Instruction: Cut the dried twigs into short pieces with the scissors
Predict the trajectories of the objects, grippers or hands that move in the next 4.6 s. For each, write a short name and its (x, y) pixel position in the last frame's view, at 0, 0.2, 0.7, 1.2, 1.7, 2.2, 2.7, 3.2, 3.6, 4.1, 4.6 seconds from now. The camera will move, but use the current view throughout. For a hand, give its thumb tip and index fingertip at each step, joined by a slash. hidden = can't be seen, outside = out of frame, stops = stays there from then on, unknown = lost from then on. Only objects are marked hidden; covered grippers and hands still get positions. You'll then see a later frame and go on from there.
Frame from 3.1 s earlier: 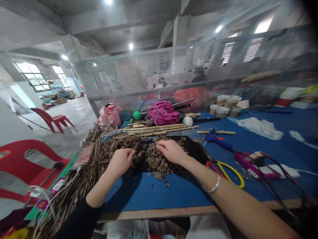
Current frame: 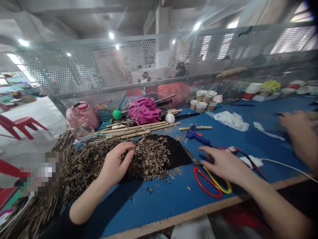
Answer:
scissors with red and yellow handles: (205, 174) (205, 174) (205, 174) (205, 174) (201, 172) (218, 181) (170, 151) (170, 155) (170, 153) (174, 151) (176, 148)
left hand: (133, 151)/(136, 147) (124, 163)/(127, 159) (125, 165)/(127, 162) (151, 192)/(153, 178) (144, 152)/(144, 150) (122, 165)/(126, 162) (138, 157)/(141, 155) (137, 162)/(140, 160) (137, 161)/(137, 155) (117, 160)/(118, 160) (120, 161)/(114, 162)
right hand: (203, 159)/(199, 150) (198, 141)/(201, 136) (198, 131)/(198, 128) unknown

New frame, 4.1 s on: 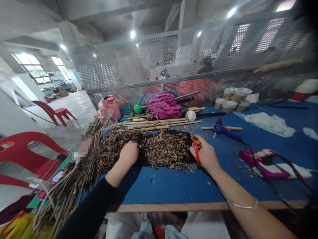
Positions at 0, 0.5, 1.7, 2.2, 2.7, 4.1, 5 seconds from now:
scissors with red and yellow handles: (195, 146) (196, 144) (196, 145) (195, 147) (195, 149) (176, 150) (172, 158)
small pile of dried twig pieces: (166, 149) (166, 149) (166, 149) (166, 149) (166, 149) (162, 157) (157, 147)
left hand: (138, 147)/(139, 148) (141, 148)/(135, 149) (144, 132)/(142, 134) (166, 131)/(167, 131) (168, 130)/(171, 128) (155, 139)/(154, 139) (161, 144)/(160, 148)
right hand: (192, 146)/(192, 136) (195, 146)/(195, 135) (195, 146)/(194, 135) (194, 146)/(193, 135) (195, 147)/(192, 136) (171, 150)/(170, 139) (163, 158)/(164, 147)

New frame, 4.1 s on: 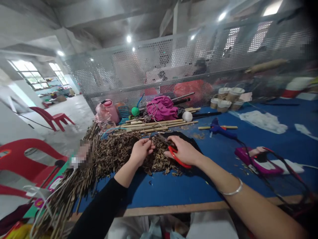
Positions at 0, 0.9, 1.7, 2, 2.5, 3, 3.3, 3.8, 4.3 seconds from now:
scissors with red and yellow handles: (173, 152) (168, 157) (169, 157) (168, 156) (167, 158) (168, 158) (168, 159) (167, 156) (167, 156)
small pile of dried twig pieces: (160, 159) (155, 149) stops
left hand: (153, 141)/(152, 142) (159, 147)/(157, 150) stops
right hand: (169, 152)/(167, 141) (161, 160)/(162, 149) (161, 163)/(163, 148) (159, 162)/(161, 147) (160, 159)/(161, 151) (159, 161)/(161, 149) (159, 157)/(161, 149) (159, 160)/(161, 148) (158, 162)/(160, 145)

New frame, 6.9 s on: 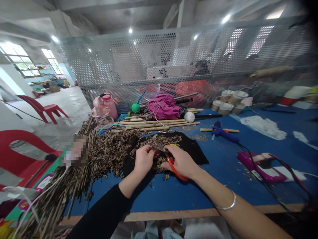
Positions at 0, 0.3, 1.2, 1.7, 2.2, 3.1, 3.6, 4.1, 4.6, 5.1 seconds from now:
scissors with red and yellow handles: (171, 161) (172, 162) (179, 153) (193, 143) (193, 143) (190, 145) (191, 146) (194, 143) (192, 143) (191, 143)
small pile of dried twig pieces: (158, 151) (159, 152) (158, 155) (159, 153) (164, 152) (157, 156) (158, 156) (156, 156) stops
left hand: (156, 148)/(159, 151) (156, 149)/(158, 153) (120, 137)/(117, 129) (190, 177)/(186, 161) (172, 155)/(172, 139) (159, 152)/(163, 143) (165, 161)/(167, 135) unknown
right hand: (162, 164)/(163, 149) (163, 161)/(163, 154) (171, 149)/(172, 144) (186, 134)/(184, 137) (185, 135)/(184, 138) (182, 137)/(183, 137) (183, 136)/(183, 137) (187, 134)/(187, 136) (185, 135)/(186, 136) (184, 136)/(185, 135)

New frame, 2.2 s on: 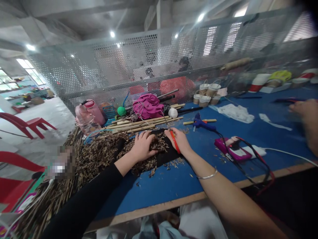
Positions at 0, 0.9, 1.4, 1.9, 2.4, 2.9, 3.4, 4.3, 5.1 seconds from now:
small pile of dried twig pieces: (151, 150) (144, 155) (144, 155) (143, 156) (143, 157) (144, 158) stops
left hand: (157, 151)/(156, 136) (144, 151)/(147, 141) (149, 158)/(150, 134) unknown

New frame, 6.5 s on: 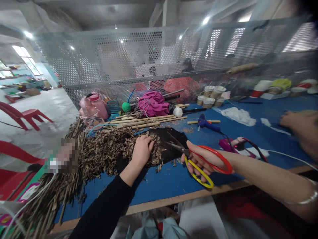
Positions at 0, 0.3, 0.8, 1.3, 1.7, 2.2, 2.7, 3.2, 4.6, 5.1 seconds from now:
scissors with red and yellow handles: (197, 159) (185, 158) (182, 157) (185, 162) (178, 157) (178, 161) (175, 157) (179, 160) (171, 166) (169, 161)
right hand: (185, 139)/(183, 160) (173, 141)/(172, 160) (170, 145)/(174, 159) (172, 144)/(172, 161) (164, 144)/(168, 158) (167, 143)/(168, 161) (160, 144)/(166, 159) (167, 143)/(167, 159) (160, 161)/(167, 159) (159, 158)/(164, 154)

